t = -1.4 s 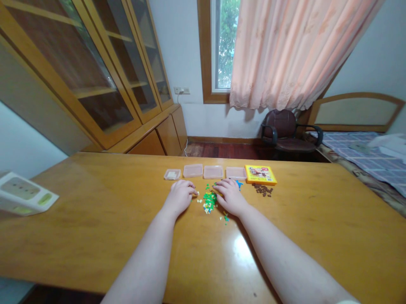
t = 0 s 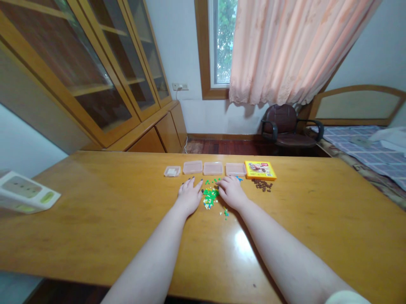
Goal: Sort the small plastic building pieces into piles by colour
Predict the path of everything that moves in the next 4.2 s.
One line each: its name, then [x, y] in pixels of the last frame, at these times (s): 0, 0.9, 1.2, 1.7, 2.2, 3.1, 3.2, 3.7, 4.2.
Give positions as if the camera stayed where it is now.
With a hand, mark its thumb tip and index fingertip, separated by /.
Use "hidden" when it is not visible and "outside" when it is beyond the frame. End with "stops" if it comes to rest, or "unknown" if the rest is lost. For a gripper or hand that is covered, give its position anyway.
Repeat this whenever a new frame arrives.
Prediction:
left hand: [200, 191]/[201, 180] [200, 192]/[205, 191] [199, 192]/[205, 188] [201, 194]/[208, 189] [203, 195]/[210, 190] [203, 196]/[212, 191] [204, 196]/[212, 192] [205, 197]/[214, 194] [203, 196]/[210, 196]
right hand: [219, 186]/[216, 186] [212, 197]/[208, 186] [211, 197]/[209, 187] [219, 190]/[213, 186] [216, 191]/[211, 190] [218, 187]/[222, 197] [216, 190]/[222, 198] [218, 186]/[222, 197] [216, 189]/[219, 198]

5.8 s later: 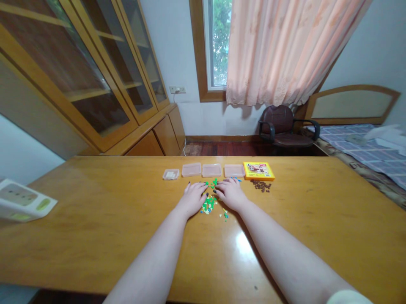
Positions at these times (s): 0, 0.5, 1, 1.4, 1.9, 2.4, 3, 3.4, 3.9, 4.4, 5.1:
left hand: [206, 194]/[209, 187] [204, 193]/[209, 187] [200, 190]/[204, 185] [200, 191]/[204, 183] [197, 197]/[201, 199] [198, 196]/[205, 192] [195, 193]/[198, 187] [199, 197]/[204, 189] [202, 199]/[208, 198] [201, 200]/[205, 202] [200, 197]/[205, 197]
right hand: [215, 191]/[215, 189] [213, 193]/[212, 188] [214, 193]/[211, 189] [214, 193]/[211, 191] [209, 207]/[204, 194] [211, 199]/[209, 200] [209, 205]/[205, 194] [211, 198]/[208, 191] [215, 192]/[210, 191] [213, 197]/[211, 198] [213, 198]/[211, 201]

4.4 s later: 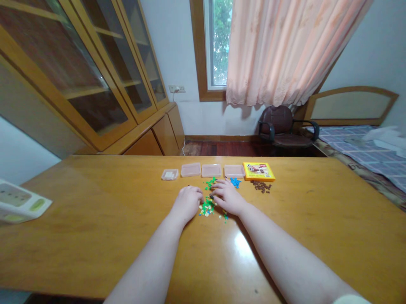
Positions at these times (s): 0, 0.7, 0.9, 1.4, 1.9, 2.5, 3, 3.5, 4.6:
small green plastic building pieces: [209, 195] [209, 192] [208, 190] [209, 186] stops
left hand: [200, 200]/[204, 203] [199, 197]/[204, 198] [199, 198]/[206, 193] [200, 200]/[210, 194] [203, 196]/[208, 189] [204, 200]/[214, 196] [204, 204]/[215, 198] stops
right hand: [213, 197]/[210, 199] [212, 199]/[211, 202] [211, 200]/[208, 197] [213, 194]/[210, 195] [212, 195]/[210, 194] [221, 184]/[222, 196] [217, 190]/[219, 201] [216, 188]/[218, 195] [215, 190]/[212, 192]

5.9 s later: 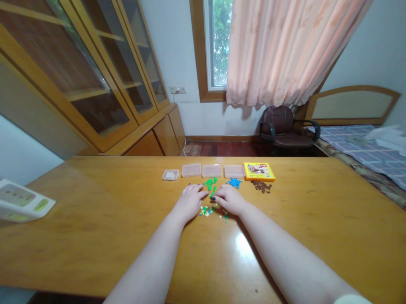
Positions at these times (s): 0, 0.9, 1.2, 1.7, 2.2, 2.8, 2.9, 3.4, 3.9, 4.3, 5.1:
left hand: [200, 199]/[209, 193] [204, 198]/[211, 192] [205, 195]/[209, 189] [205, 193]/[208, 188] [197, 197]/[205, 196] [198, 209]/[205, 213] [199, 209]/[205, 211] [199, 206]/[209, 203] [198, 201]/[206, 201] [197, 199]/[206, 192] [198, 200]/[204, 199]
right hand: [212, 199]/[214, 204] [214, 192]/[214, 195] [216, 189]/[216, 191] [216, 189]/[215, 189] [214, 194]/[212, 192] [214, 199]/[220, 206] [214, 200]/[221, 207] [213, 197]/[219, 204] [215, 192]/[214, 193] [211, 200]/[209, 194] [216, 189]/[216, 194]

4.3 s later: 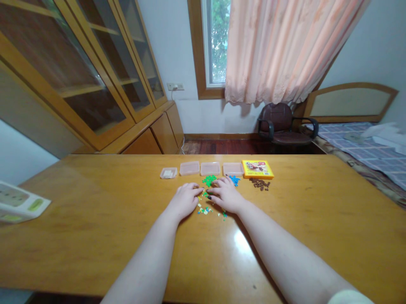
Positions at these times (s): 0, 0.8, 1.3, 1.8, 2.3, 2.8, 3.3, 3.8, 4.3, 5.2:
left hand: [195, 197]/[205, 190] [197, 199]/[203, 198] [198, 202]/[209, 197] [205, 199]/[210, 188] [207, 206]/[206, 203] [203, 190]/[202, 193] [201, 190]/[201, 193] [201, 190]/[200, 195] [210, 206]/[205, 203] [211, 204]/[213, 205]
right hand: [209, 198]/[207, 192] [214, 187]/[214, 192] [213, 191]/[210, 187] [216, 187]/[212, 185] [216, 186]/[212, 185] [210, 209]/[204, 211] [209, 206]/[206, 206] [212, 194]/[213, 198] [210, 216]/[216, 200] [217, 184]/[219, 189]

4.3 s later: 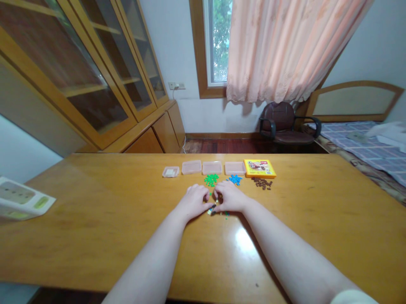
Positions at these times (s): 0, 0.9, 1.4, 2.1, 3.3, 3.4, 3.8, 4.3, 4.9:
left hand: [212, 205]/[207, 201] [213, 202]/[215, 204] [205, 194]/[210, 192] [215, 202]/[220, 200] [211, 203]/[219, 202] [215, 212]/[224, 215] [213, 222]/[228, 220] [212, 221]/[227, 214] [210, 214]/[223, 207]
right hand: [212, 215]/[218, 199] [219, 183]/[221, 188] [221, 181]/[223, 188] [219, 183]/[223, 192] [223, 179]/[222, 188] stops

